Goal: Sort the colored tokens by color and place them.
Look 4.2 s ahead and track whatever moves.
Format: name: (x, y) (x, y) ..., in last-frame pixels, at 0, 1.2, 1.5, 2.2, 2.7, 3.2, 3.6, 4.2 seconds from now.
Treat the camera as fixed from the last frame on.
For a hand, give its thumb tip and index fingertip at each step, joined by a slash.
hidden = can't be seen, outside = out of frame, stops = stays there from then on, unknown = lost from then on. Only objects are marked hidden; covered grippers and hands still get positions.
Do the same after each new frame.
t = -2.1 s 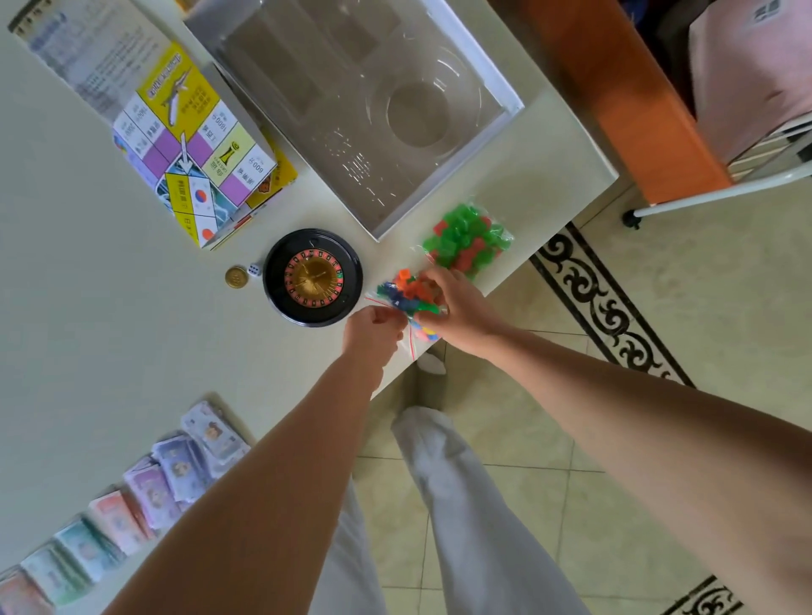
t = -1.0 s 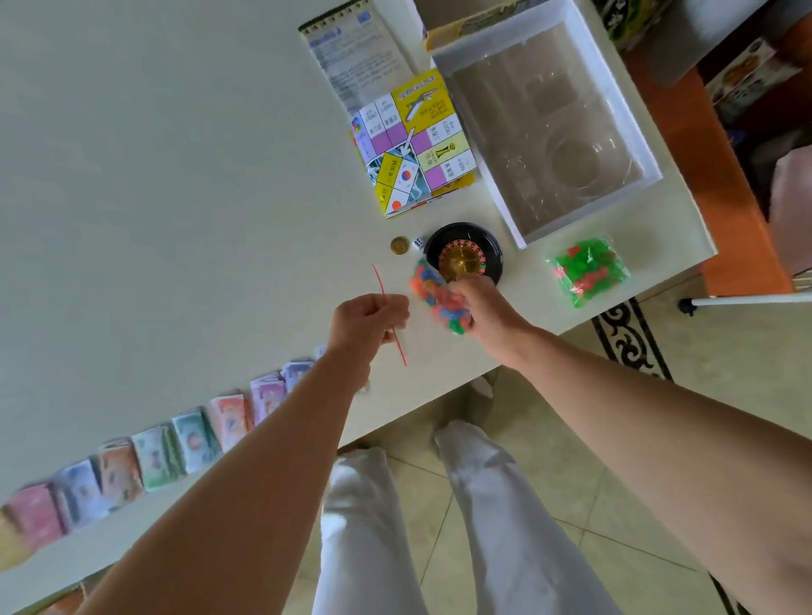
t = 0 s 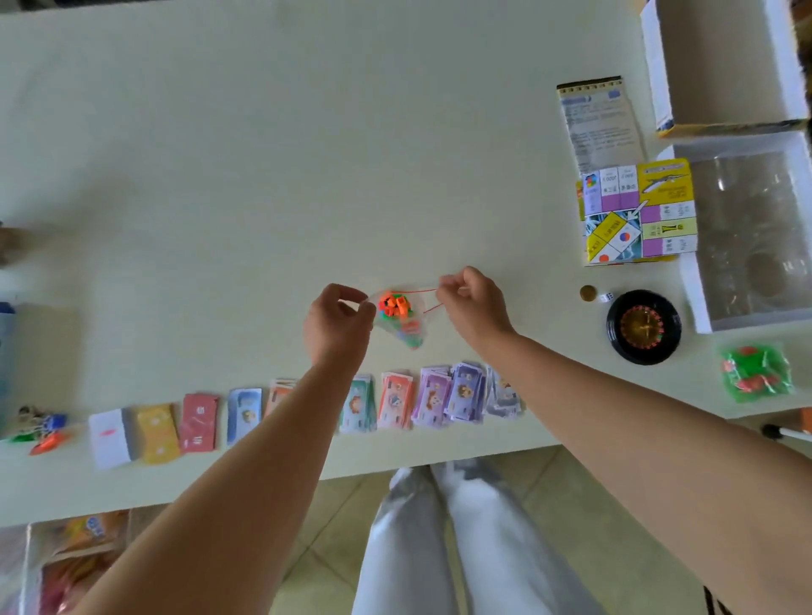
clear zip bag: (401, 313) (294, 296) (303, 305) (299, 290) (304, 288) (310, 284) (324, 265) (445, 282)
pile of mixed-color tokens: (400, 314) (329, 344) (332, 354) (326, 314) (322, 276) (319, 263) (318, 271) (318, 271)
left hand: (367, 304)/(365, 300) (293, 308)/(286, 328) (302, 313)/(297, 335) (301, 295)/(302, 320) (300, 284)/(297, 310) (262, 255)/(292, 288) (290, 261)/(327, 315) (406, 302)/(404, 308)
right hand: (439, 286)/(448, 293) (296, 291)/(306, 301) (309, 327)/(314, 319) (318, 300)/(330, 300) (332, 297)/(343, 295) (337, 264)/(342, 274) (358, 269)/(353, 274) (456, 295)/(468, 288)

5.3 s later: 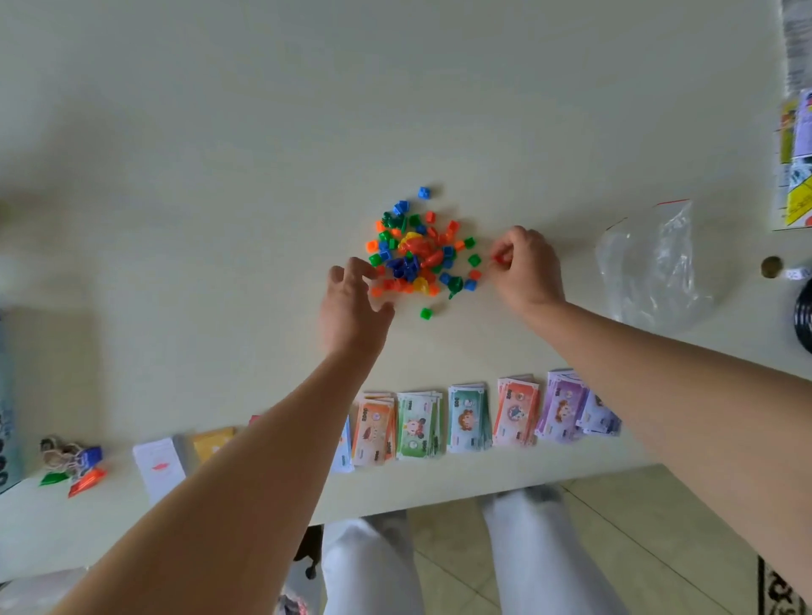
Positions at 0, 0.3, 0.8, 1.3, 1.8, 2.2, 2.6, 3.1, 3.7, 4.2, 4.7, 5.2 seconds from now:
left hand: (385, 302)/(374, 277) (373, 288)/(371, 274) (387, 295)/(374, 273) (390, 282)/(386, 277) (339, 275)/(364, 271) (387, 278)/(370, 277) (379, 276)/(370, 274) (369, 252)/(384, 269) (383, 263)/(376, 257) (359, 246)/(358, 247) (415, 238)/(408, 240) (369, 253)/(371, 244)
right hand: (500, 264)/(495, 257) (502, 246)/(486, 254) (480, 232)/(471, 235) (449, 232)/(452, 216) (480, 217)/(475, 223) (479, 219)/(462, 228) (452, 241)/(459, 237) (444, 256)/(455, 237) (469, 215)/(454, 227) (436, 239)/(438, 229) (472, 203)/(466, 208) (432, 212)/(429, 198)

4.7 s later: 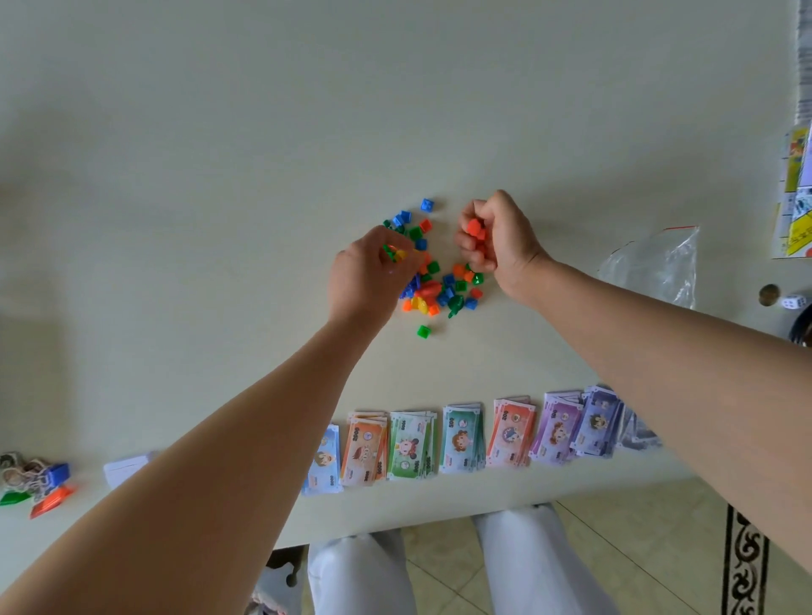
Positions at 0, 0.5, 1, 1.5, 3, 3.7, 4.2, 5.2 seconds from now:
bunch of red tokens: (475, 231) (468, 235) (461, 239) hidden hidden hidden (498, 298) (441, 314)
left hand: (416, 254)/(410, 257) (367, 268)/(370, 258) (378, 284)/(389, 267) (320, 276)/(328, 286) (350, 219)/(344, 219) (367, 290)/(369, 312) (379, 307)/(386, 300) (358, 298)/(369, 302)
right hand: (478, 220)/(473, 227) (435, 226)/(432, 211) (456, 223)/(443, 241) (455, 255)/(442, 273) (475, 240)/(472, 244) (439, 297)/(445, 298) (508, 284)/(492, 293) (476, 279)/(449, 275)

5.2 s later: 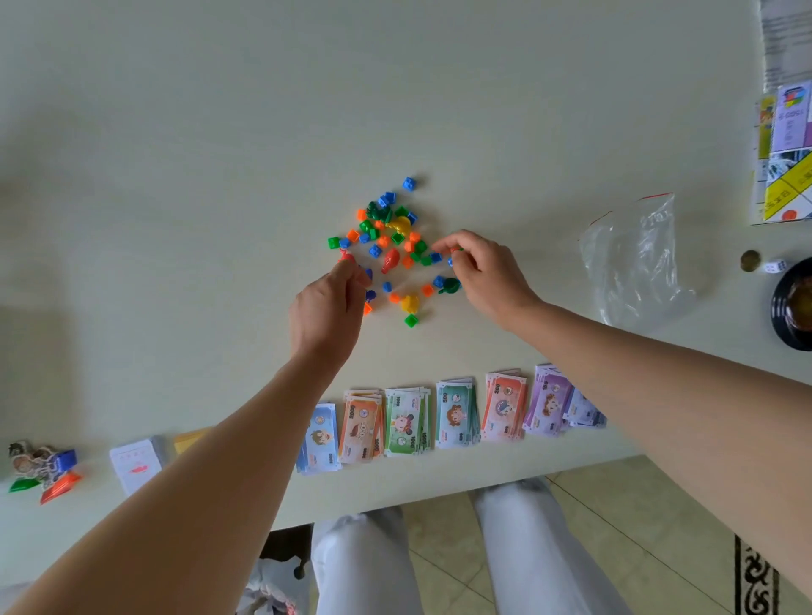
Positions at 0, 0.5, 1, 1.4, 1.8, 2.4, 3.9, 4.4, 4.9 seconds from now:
bunch of red tokens: (426, 286) (394, 295) (249, 290) (147, 286) (118, 299) (118, 300) (45, 350) (38, 351) (38, 351)
left hand: (347, 275)/(358, 280) (284, 299)/(301, 293) (158, 332)/(179, 330) (89, 319)/(110, 308) (98, 326)/(99, 304) (81, 341)/(58, 301) (34, 369)/(26, 337) (76, 365)/(93, 337) (241, 334)/(239, 291)
right hand: (460, 253)/(435, 252) (362, 252)/(364, 282) (199, 296)/(199, 314) (139, 290)/(134, 291) (148, 302)/(123, 296) (159, 304)/(147, 257) (59, 356)/(42, 329) (137, 326)/(116, 286) (311, 315)/(299, 276)

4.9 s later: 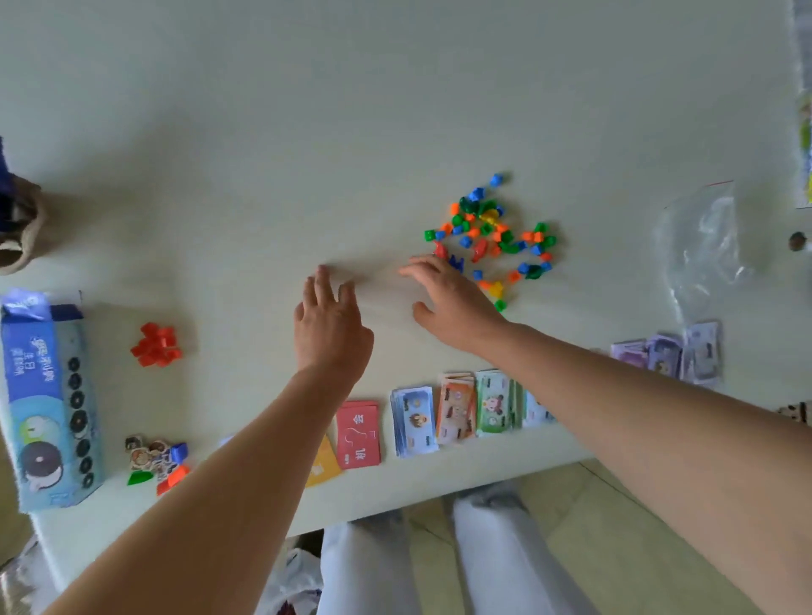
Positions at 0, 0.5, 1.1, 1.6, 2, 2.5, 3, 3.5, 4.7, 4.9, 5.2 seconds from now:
bunch of orange tokens: hidden hidden (519, 216) (544, 223) (548, 233) (543, 235) (539, 237) (534, 238) (548, 254) (539, 249) hidden
left hand: (350, 323)/(345, 282) (453, 239)/(458, 210) (445, 228)/(451, 201) (452, 222)/(448, 202) (427, 207)/(447, 188) (467, 232)/(474, 212) (442, 204)/(462, 202) (508, 258)/(506, 236) (522, 274)/(507, 258) (521, 269)/(503, 251) (527, 256)/(516, 265)
right hand: (418, 302)/(403, 267) (508, 238)/(521, 216) (514, 225)/(515, 215) (544, 229)/(544, 215) (550, 230)/(547, 223) (509, 242)/(508, 226) (525, 219)/(530, 224) (534, 246)/(532, 230) (546, 259)/(538, 241) (540, 248)/(538, 241) (579, 228)/(578, 237)

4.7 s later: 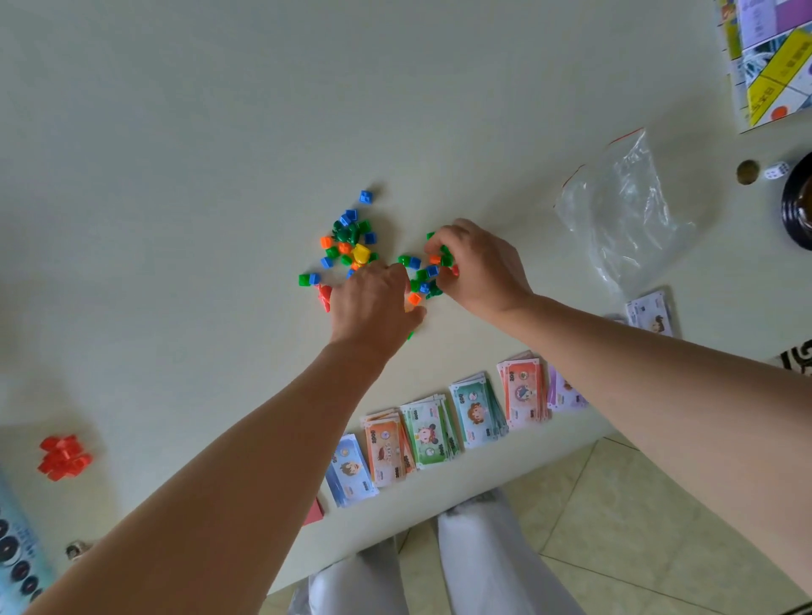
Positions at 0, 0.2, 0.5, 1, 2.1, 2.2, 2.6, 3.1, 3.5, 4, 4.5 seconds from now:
bunch of orange tokens: (444, 264) (435, 260) hidden hidden (418, 322) (415, 321) (396, 303) (376, 283) (360, 268) (387, 248) hidden
left hand: (418, 295)/(402, 278) (418, 288)/(397, 271) (411, 279)/(404, 290) (320, 311)/(349, 309) (348, 332)/(343, 326) (345, 330)/(348, 346) (298, 315)/(316, 316) (330, 276)/(337, 263) (320, 248)/(318, 230) (291, 247)/(312, 247) (295, 246)/(326, 238)
right hand: (443, 270)/(431, 251) (435, 258)/(433, 249) (459, 235)/(459, 247) (412, 304)/(409, 325) (416, 299)/(401, 315) (412, 294)/(394, 306) (381, 262)/(363, 273) (365, 262)/(365, 265) (382, 294)/(372, 269) (386, 232)/(374, 249) (347, 218)/(360, 239)

